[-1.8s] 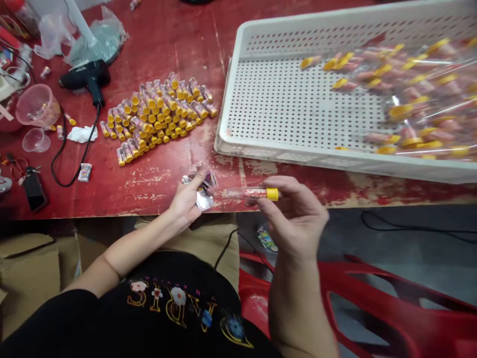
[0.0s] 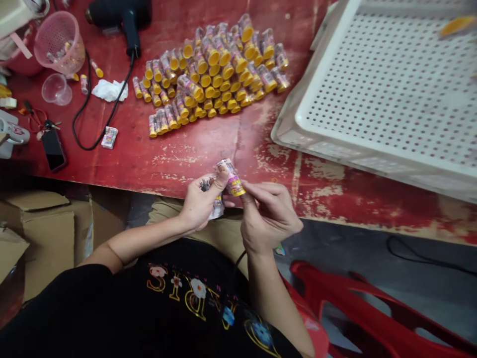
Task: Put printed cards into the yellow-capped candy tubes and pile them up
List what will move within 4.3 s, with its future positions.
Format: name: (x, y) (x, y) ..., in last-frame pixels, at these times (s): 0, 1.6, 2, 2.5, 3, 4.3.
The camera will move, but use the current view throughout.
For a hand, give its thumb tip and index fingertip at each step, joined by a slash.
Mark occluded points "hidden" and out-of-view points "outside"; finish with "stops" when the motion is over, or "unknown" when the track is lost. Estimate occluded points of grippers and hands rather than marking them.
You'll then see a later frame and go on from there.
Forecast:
bunch of printed cards: (213, 198) (275, 197) (282, 207) (256, 209) (243, 205) (245, 215)
yellow-capped candy tube: hidden outside (476, 151) (277, 233) (288, 229) (297, 232)
single printed card: hidden hidden (319, 184) (278, 190) (269, 186) (271, 206)
left hand: (234, 169)/(231, 183) (317, 176)/(274, 179) (328, 171)/(310, 184) (296, 174)/(267, 189) (276, 181)/(260, 187) (277, 188)/(261, 202)
right hand: (240, 192)/(246, 186) outside (311, 194)/(306, 197) (283, 232)/(294, 206) (291, 226)/(290, 208) (298, 239)/(303, 231)

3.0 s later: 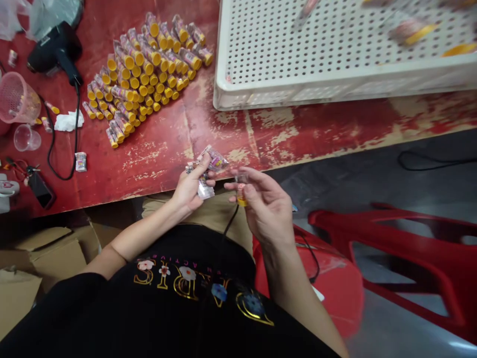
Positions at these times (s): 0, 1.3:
bunch of printed cards: (201, 183) (207, 191)
single printed card: (215, 158) (225, 175)
left hand: (217, 152)/(210, 162) (221, 158)/(217, 174)
right hand: (240, 186)/(239, 171) (250, 196)/(251, 187)

